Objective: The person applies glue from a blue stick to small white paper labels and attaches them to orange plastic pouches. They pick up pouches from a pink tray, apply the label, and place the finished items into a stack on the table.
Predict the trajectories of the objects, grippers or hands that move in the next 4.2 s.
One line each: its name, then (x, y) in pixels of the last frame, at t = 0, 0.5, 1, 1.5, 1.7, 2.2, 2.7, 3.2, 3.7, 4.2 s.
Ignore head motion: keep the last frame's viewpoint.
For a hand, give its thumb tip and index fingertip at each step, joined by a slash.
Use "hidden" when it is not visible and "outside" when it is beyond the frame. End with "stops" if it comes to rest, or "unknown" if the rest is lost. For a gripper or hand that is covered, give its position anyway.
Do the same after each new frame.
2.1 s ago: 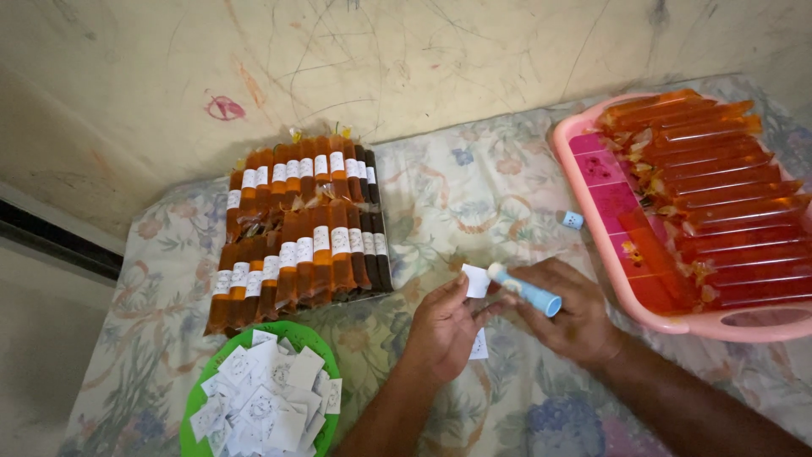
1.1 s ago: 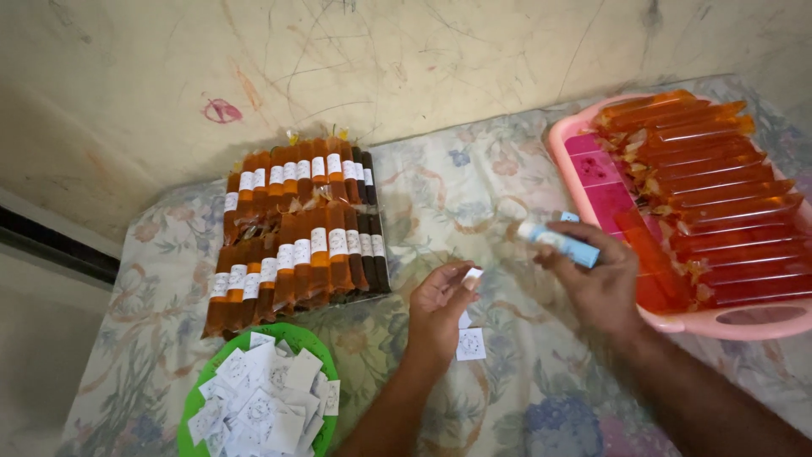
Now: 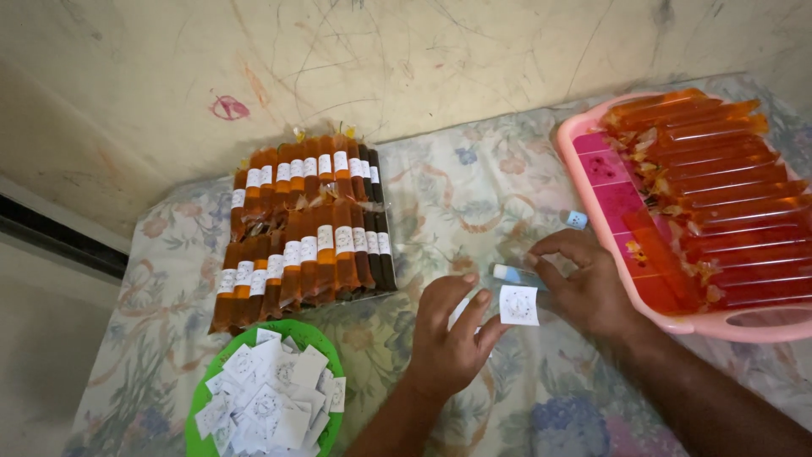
small white paper label: (519, 305) (523, 310) (524, 313) (526, 270) (528, 238) (525, 247) (527, 250) (529, 245) (536, 242) (533, 239)
orange plastic pouch: hidden hidden hidden hidden hidden hidden hidden hidden (755, 197) (796, 183)
left hand: (509, 310)/(484, 299) (515, 318)/(482, 295) (520, 321)/(489, 271) (490, 290)/(486, 256) (494, 286)/(497, 258) (730, 263)/(728, 248) (731, 226)/(727, 224) (738, 245)/(748, 217) (743, 254)/(742, 227) outside
right hand: (531, 256)/(530, 260) (540, 258)/(541, 276) (533, 304)/(536, 307) (538, 265)/(542, 269) (544, 238)/(545, 240) (539, 253)/(544, 248) (539, 249)/(545, 249) (544, 245)/(547, 245) (551, 241)/(553, 244) (546, 237)/(547, 238)

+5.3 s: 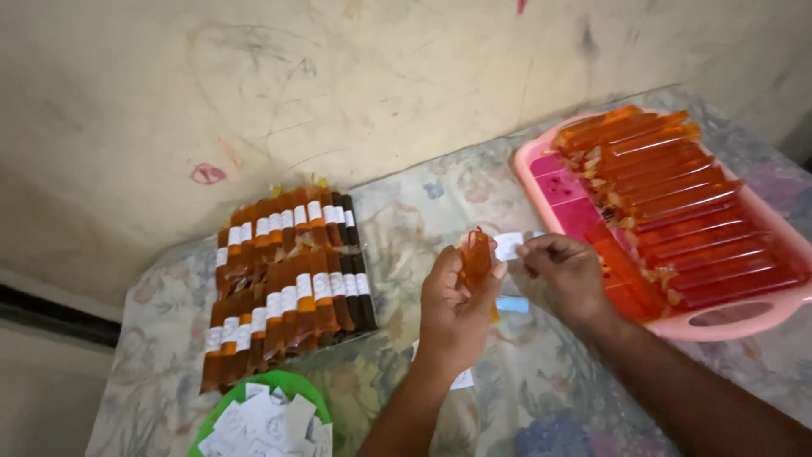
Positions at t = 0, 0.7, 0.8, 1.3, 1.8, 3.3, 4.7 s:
small white paper label: (507, 246) (472, 301) (466, 308) (461, 310) (466, 307) (472, 307) (447, 300)
orange plastic pouch: (478, 267) (445, 296) (447, 296) (449, 295) (454, 297) (459, 296) (444, 297)
left hand: (497, 262)/(491, 251) (423, 274)/(440, 258) (428, 279)/(445, 263) (444, 286)/(447, 259) (460, 293)/(455, 264) (469, 295)/(457, 268) (433, 282)/(422, 267)
right hand: (521, 252)/(522, 251) (483, 305)/(487, 302) (477, 315)/(482, 311) (477, 310)/(479, 311) (481, 309)/(485, 307) (471, 315)/(472, 301) (463, 329)/(458, 309)

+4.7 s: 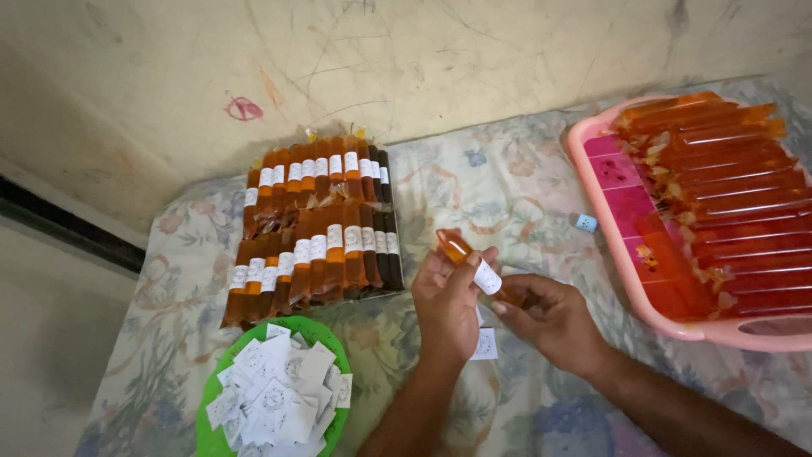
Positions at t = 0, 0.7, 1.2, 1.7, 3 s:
small white paper label: (486, 277) (493, 261) (467, 257) (266, 240) hidden
orange plastic pouch: (482, 273) (490, 258) (466, 255) (267, 243) (267, 249)
left hand: (475, 256)/(463, 239) (506, 268)/(476, 247) (480, 275)/(469, 250) (271, 253)/(271, 240) (295, 247)/(283, 246)

